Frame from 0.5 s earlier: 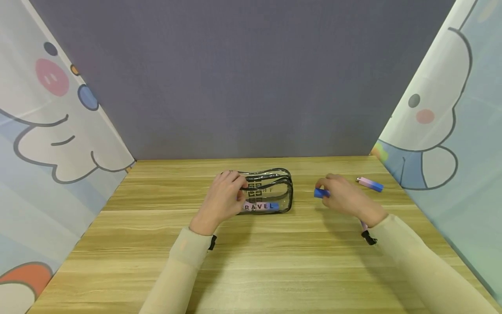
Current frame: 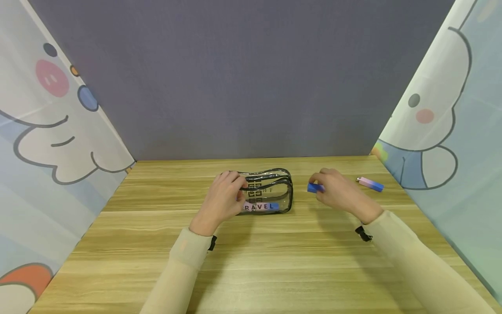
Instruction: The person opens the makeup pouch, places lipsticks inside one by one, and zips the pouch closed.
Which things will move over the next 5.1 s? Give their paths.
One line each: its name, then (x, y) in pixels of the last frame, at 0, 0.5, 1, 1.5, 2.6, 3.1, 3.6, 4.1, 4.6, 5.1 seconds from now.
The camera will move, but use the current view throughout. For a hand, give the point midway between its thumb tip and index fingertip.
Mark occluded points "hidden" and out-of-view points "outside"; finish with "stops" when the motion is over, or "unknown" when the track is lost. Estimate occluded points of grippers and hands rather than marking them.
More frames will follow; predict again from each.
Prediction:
blue and pink lipstick: (318, 188) (313, 184) (308, 179) (303, 174) (290, 168) (283, 167) (277, 168) (269, 169) (265, 171) (261, 176)
right hand: (317, 190) (312, 185) (308, 180) (303, 174) (286, 168) (280, 168) (273, 168) (265, 169) (261, 173) (258, 176)

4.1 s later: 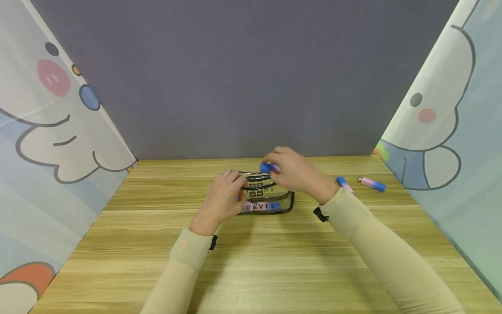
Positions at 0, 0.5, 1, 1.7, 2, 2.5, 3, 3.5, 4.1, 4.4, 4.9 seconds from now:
blue and pink lipstick: (271, 168) (266, 171) (262, 175) (261, 177) (261, 178) (258, 180) (273, 197) stops
right hand: (267, 168) (262, 172) (259, 175) (258, 178) (256, 179) (255, 180) (259, 179) (266, 178) (281, 177) (291, 177) (302, 179)

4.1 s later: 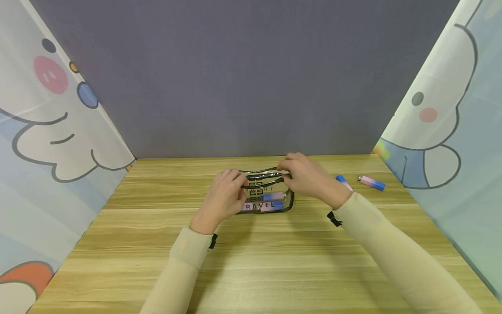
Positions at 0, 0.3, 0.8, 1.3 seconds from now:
right hand: (281, 176) (291, 176) (302, 178) (312, 175)

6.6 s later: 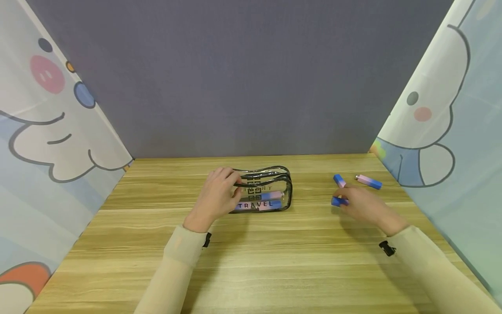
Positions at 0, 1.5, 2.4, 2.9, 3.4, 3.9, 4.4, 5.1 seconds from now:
blue and pink lipstick: (342, 202) (310, 177) (296, 169) (288, 166) (282, 163) (274, 162) (267, 164) (258, 165)
right hand: (341, 204) (308, 178) (292, 169) (285, 166) (278, 162) (270, 162) (262, 163) (253, 165)

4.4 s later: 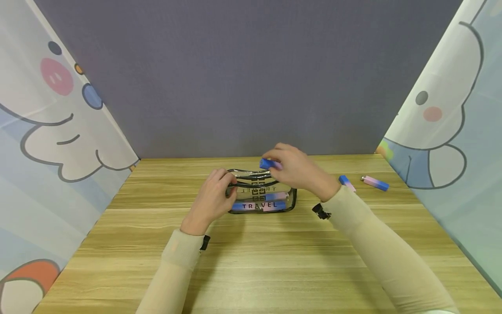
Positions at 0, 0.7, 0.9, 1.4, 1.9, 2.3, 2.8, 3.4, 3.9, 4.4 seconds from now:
blue and pink lipstick: (271, 165) (262, 166) (261, 168) (258, 171) (256, 175) (254, 176) (253, 177) (251, 177) (251, 178) (255, 201)
right hand: (266, 164) (257, 166) (255, 168) (252, 171) (250, 174) (248, 175) (246, 178) stops

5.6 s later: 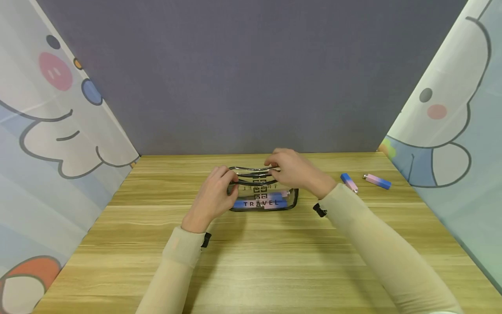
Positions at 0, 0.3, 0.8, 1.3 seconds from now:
right hand: (267, 170) (275, 168) (291, 165) (307, 167)

